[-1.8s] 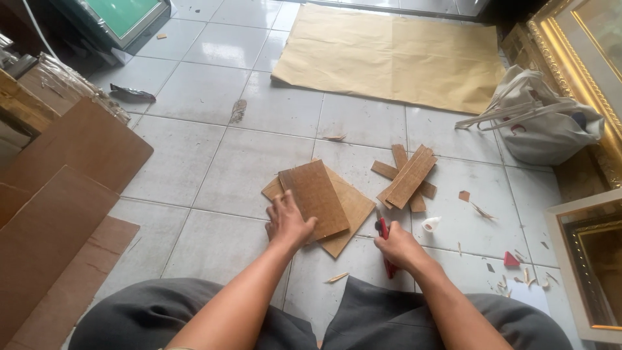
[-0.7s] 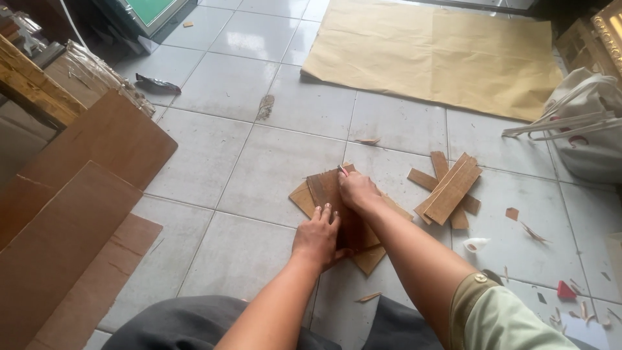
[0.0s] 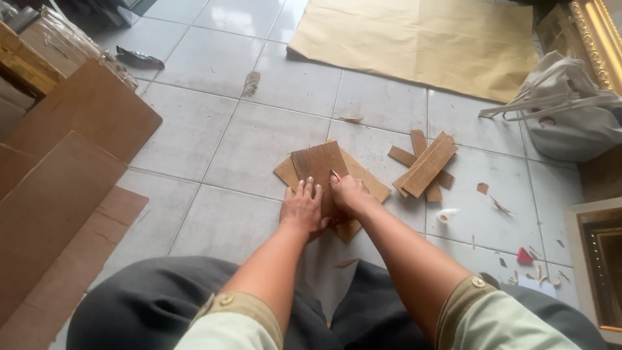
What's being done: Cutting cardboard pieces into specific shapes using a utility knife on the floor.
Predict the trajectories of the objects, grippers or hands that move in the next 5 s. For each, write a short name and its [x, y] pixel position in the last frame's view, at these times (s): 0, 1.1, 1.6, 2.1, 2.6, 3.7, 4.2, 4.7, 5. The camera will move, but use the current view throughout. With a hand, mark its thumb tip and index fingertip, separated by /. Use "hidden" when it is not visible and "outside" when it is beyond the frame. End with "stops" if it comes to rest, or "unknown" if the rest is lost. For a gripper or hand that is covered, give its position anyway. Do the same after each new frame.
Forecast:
red utility knife: [336, 177] [379, 248] [375, 239] [414, 265] [414, 265] [414, 265] [405, 245] [402, 229] [396, 230]
dark brown cardboard piece: [322, 181] [335, 191] [338, 185] [337, 192] [346, 185] [334, 184] [332, 182] [325, 201] [353, 191]
left hand: [328, 222]/[317, 187] [320, 227]/[312, 187] [340, 237]/[338, 211] [340, 221]/[331, 209] [345, 196]/[327, 191] [335, 197]/[323, 185] [333, 199]/[328, 186] [312, 178]/[315, 177] [330, 174]/[339, 148]
right hand: [331, 179]/[344, 189] [375, 233]/[388, 258] [373, 235]/[376, 240] [382, 218]/[390, 207] [366, 208]/[371, 202] [400, 209]/[417, 199] [390, 241]/[396, 235] [381, 205]/[380, 203] [374, 211]/[372, 215]

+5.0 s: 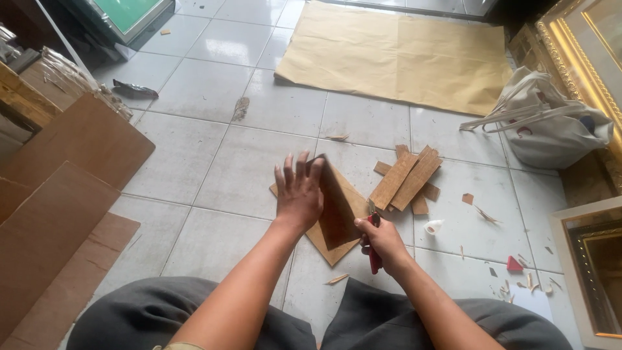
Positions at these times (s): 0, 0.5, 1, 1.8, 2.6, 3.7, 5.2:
red utility knife: [373, 238] [367, 233] [331, 169] [328, 180] [341, 254] [370, 240] [371, 240]
dark brown cardboard piece: [335, 204] [332, 206] [333, 205] [330, 205] [332, 212] [337, 199] [322, 188]
left hand: [313, 189]/[319, 164] [329, 245]/[319, 201] [326, 244]/[322, 199] [323, 242]/[320, 200] [322, 247]/[318, 205] [336, 224]/[328, 214] [339, 195]/[327, 198]
right hand: [358, 222]/[357, 227] [362, 217]/[361, 218] [327, 176]/[334, 183] [326, 187]/[334, 196] [339, 254]/[348, 262] [348, 234]/[355, 229] [347, 223]/[350, 223]

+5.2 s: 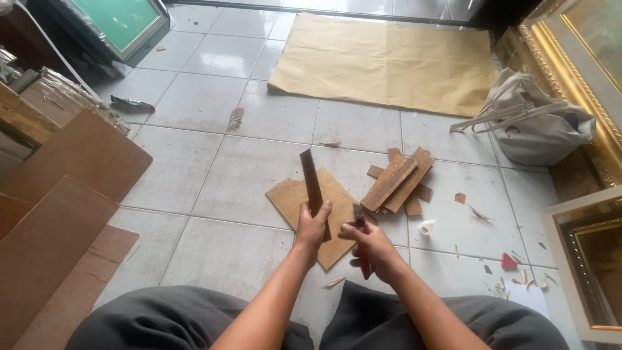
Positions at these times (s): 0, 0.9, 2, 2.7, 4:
red utility knife: [362, 241] [355, 240] [334, 220] [334, 219] [366, 220]
dark brown cardboard piece: [314, 192] [317, 199] [306, 230] [306, 230] [313, 220]
left hand: [331, 199]/[320, 202] [324, 215]/[318, 202] [320, 230]/[316, 221] [320, 229]/[312, 226] [330, 227]/[325, 218]
right hand: [340, 226]/[343, 226] [337, 234]/[338, 229] [331, 227]/[342, 234] [330, 224]/[339, 234] [354, 223]/[358, 223]

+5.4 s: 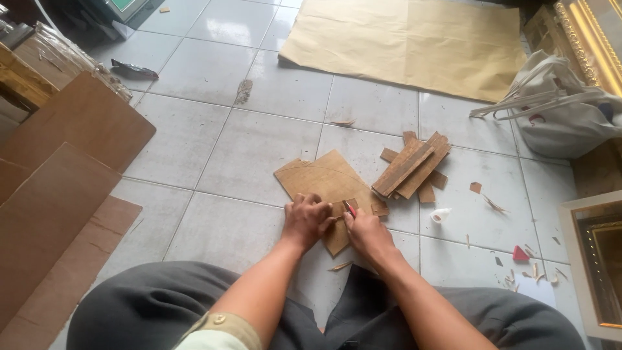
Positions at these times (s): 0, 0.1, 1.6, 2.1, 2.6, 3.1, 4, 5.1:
red utility knife: [350, 209] [349, 209] [384, 216] [376, 217] [379, 201] [409, 199] [348, 214] [368, 225]
dark brown cardboard piece: [331, 210] [330, 211] [329, 215] [332, 232] [331, 215] stops
small brown cardboard square: hidden hidden hidden hidden [365, 217] [379, 213] stops
left hand: [331, 220]/[327, 213] [331, 218]/[327, 211] [327, 220]/[323, 206] [340, 236]/[349, 228] [333, 219]/[332, 216] [336, 215]/[334, 198] [332, 227]/[326, 221] [330, 221]/[322, 213]
right hand: [344, 215]/[354, 226] [344, 215]/[355, 225] [365, 216]/[368, 220] [359, 210]/[360, 214] [365, 206]/[368, 202] [395, 200]/[397, 199] [343, 221]/[354, 231] [359, 229]/[361, 245]

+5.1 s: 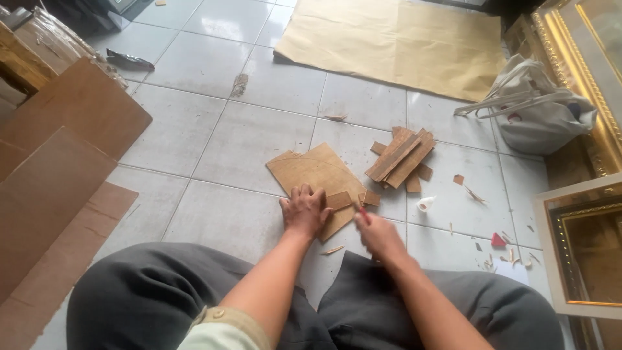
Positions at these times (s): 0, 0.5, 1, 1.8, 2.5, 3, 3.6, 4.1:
red utility knife: [363, 213] [377, 210] [379, 192] [397, 194] [348, 200] [354, 198] [350, 198] [341, 189]
dark brown cardboard piece: [331, 202] [338, 209] [347, 205] [334, 206] [330, 201] [332, 197] [322, 193] [323, 195]
left hand: [327, 211]/[320, 203] [335, 212]/[342, 207] [340, 207]/[343, 210] [337, 204]/[334, 187] [326, 209]/[328, 207] [321, 206]/[316, 200] [327, 206]/[318, 184] [320, 212]/[319, 187]
right hand: [355, 217]/[357, 233] [359, 210]/[361, 211] [360, 194]/[368, 195] [385, 190]/[386, 194] [341, 205]/[347, 216] [351, 198]/[361, 195] [344, 200]/[340, 208] [332, 190]/[339, 203]

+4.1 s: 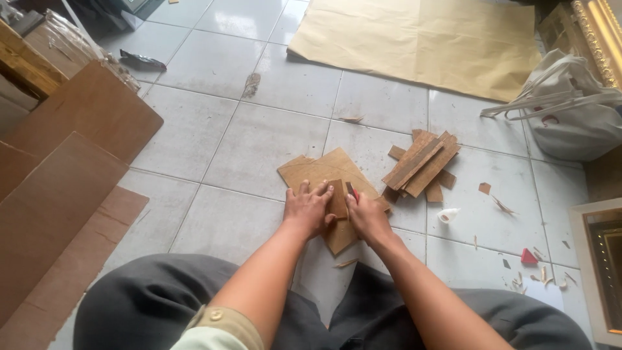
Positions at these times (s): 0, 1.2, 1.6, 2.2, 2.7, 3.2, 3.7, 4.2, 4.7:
red utility knife: [354, 194] [344, 206] [347, 219] [352, 204] [341, 185] [339, 207] [367, 197] [345, 193] [378, 187]
dark brown cardboard piece: [335, 199] [331, 199] [333, 200] [333, 200] [331, 195] [324, 196] [326, 203] [327, 205] [331, 212]
light tan square board: [330, 195] [330, 195] [330, 195] [330, 195] [330, 195] [325, 205] [329, 212] stops
thin cardboard sliver: hidden hidden hidden hidden hidden [348, 197] [348, 197] [344, 210] [350, 129]
left hand: [332, 217]/[331, 190] [328, 213]/[326, 188] [330, 213]/[328, 189] [330, 216]/[328, 189] [329, 215]/[328, 189] [325, 210]/[321, 184] [324, 220]/[325, 193] [321, 214]/[321, 197] [321, 225]/[317, 208]
right hand: [345, 197]/[352, 209] [334, 213]/[346, 225] [339, 225]/[349, 236] [349, 206]/[347, 222] [332, 189]/[342, 195] [328, 213]/[341, 224] [361, 211]/[368, 209] [351, 207]/[352, 207] [359, 200]/[367, 197]

